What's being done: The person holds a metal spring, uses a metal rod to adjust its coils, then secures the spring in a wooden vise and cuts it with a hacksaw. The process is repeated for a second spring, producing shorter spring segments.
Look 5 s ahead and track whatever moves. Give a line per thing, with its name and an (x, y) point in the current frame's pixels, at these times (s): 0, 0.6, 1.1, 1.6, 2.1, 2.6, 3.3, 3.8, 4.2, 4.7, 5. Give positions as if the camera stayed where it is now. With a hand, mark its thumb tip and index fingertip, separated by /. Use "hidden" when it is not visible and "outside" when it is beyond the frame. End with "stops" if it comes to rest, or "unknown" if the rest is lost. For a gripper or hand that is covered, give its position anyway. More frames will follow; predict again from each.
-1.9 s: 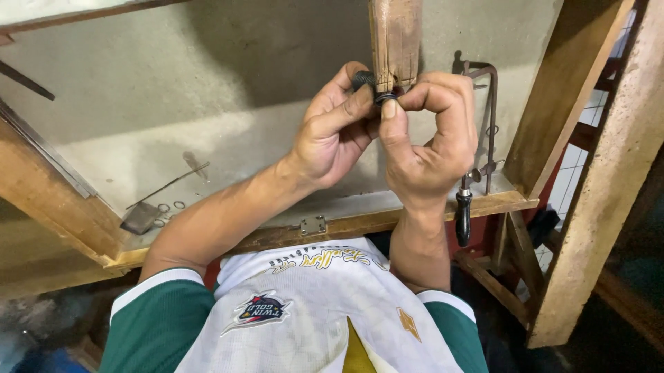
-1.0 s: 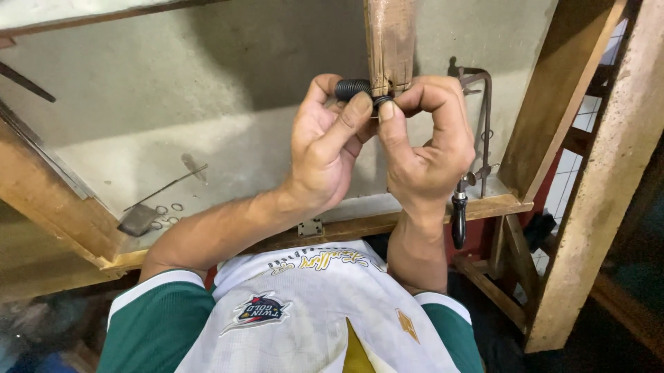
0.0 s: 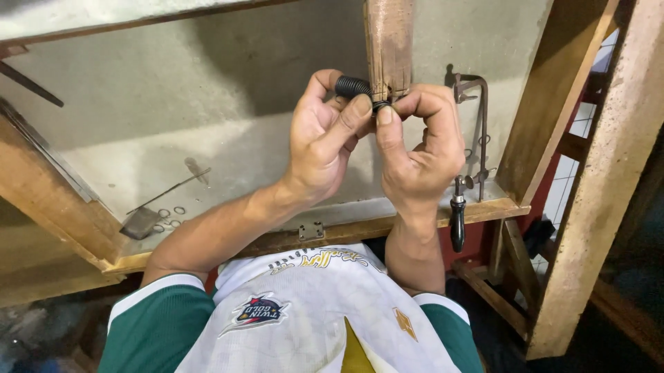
black-handled jeweler's hacksaw: (483, 148) (483, 148) (483, 148) (483, 148) (483, 148) (483, 148) (518, 118) (447, 88) (451, 88) (451, 76) (443, 69)
left hand: (360, 103)/(349, 85) (362, 103)/(350, 88) (367, 106)/(363, 82) (368, 104)/(360, 83) (368, 105)/(364, 77) (369, 106)/(362, 72) (363, 108)/(369, 62) stops
right hand: (390, 101)/(395, 107) (391, 105)/(396, 115) (387, 105)/(393, 113) (389, 106)/(395, 111) (389, 104)/(396, 110) (442, 177)/(461, 170) (466, 213)/(416, 213) (400, 144)/(401, 120) (400, 141)/(405, 116) (413, 137)/(411, 118) (421, 133)/(417, 117)

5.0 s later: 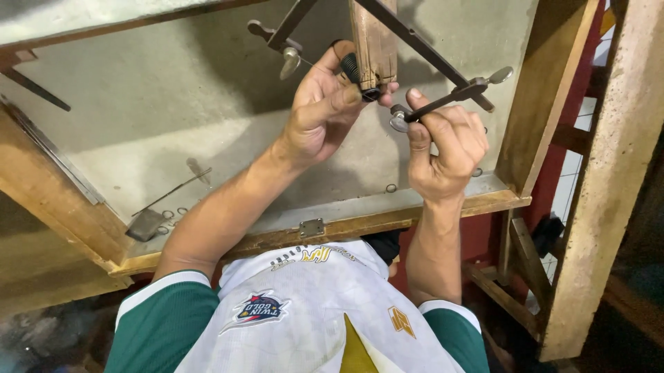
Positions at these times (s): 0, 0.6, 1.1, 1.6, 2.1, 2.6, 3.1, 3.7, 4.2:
black-handled jeweler's hacksaw: (433, 57) (422, 59) (420, 67) (414, 70) (433, 67) (451, 75) (445, 101) (392, 114) (393, 115)
right hand: (415, 121)/(411, 108) (406, 118)/(408, 91) (403, 122)/(406, 96) (402, 125)/(407, 98) (407, 123)/(411, 95) (395, 143)/(400, 110) (369, 161)/(383, 125) (371, 174)/(380, 147) (373, 178)/(382, 148)

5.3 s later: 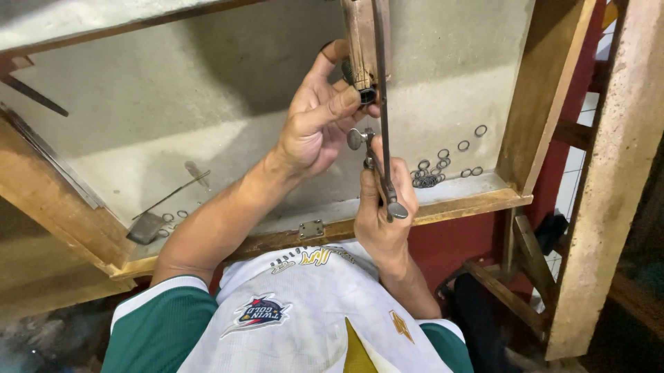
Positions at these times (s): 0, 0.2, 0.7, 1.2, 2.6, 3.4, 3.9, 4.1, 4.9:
dark metal coil spring: (357, 83) (358, 83) (359, 74) (358, 70) (359, 74) (363, 72) (361, 71) (361, 70) (364, 80)
black-handled jeweler's hacksaw: (384, 109) (385, 109) (383, 110) (384, 115) (383, 134) (387, 130) (383, 104) (384, 97) (390, 119)
left hand: (357, 98)/(352, 49) (358, 97)/(352, 48) (354, 86)/(351, 40) (356, 85)/(351, 36) (355, 86)/(354, 35) (358, 86)/(358, 34) (358, 87)/(356, 30) (358, 86)/(357, 27) (356, 92)/(365, 58)
right hand: (368, 172)/(381, 142) (369, 174)/(380, 143) (372, 175)/(381, 143) (374, 181)/(383, 152) (375, 194)/(388, 167) (377, 194)/(387, 167) (370, 175)/(380, 146) (370, 171)/(379, 143) (376, 193)/(385, 164)

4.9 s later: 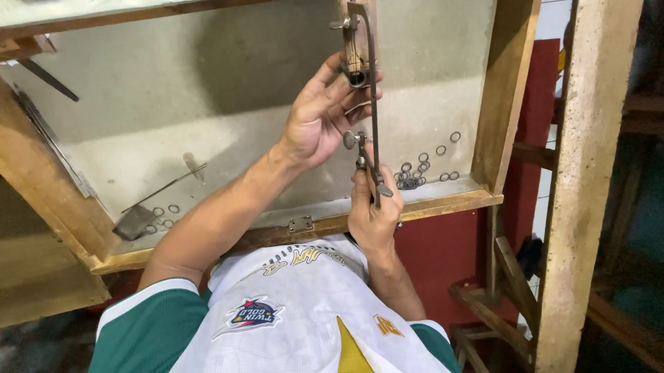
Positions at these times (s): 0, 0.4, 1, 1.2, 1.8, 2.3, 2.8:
dark metal coil spring: (353, 75) (341, 74) (337, 111) (335, 118) (300, 93) (323, 123) (320, 129)
black-handled jeweler's hacksaw: (375, 109) (372, 88) (436, 82) (448, 71) (465, 87) (455, 91) (463, 108)
left hand: (346, 82)/(353, 57) (349, 80)/(335, 63) (340, 114)/(327, 97) (342, 125)/(327, 103) (311, 109)/(290, 74) (332, 137)/(316, 107) (318, 136)/(310, 114)
right hand: (362, 176)/(370, 149) (362, 164)/(368, 137) (386, 151)/(397, 126) (373, 130)/(398, 101) (359, 135)/(373, 118) (377, 152)/(384, 116) (378, 157)/(398, 124)

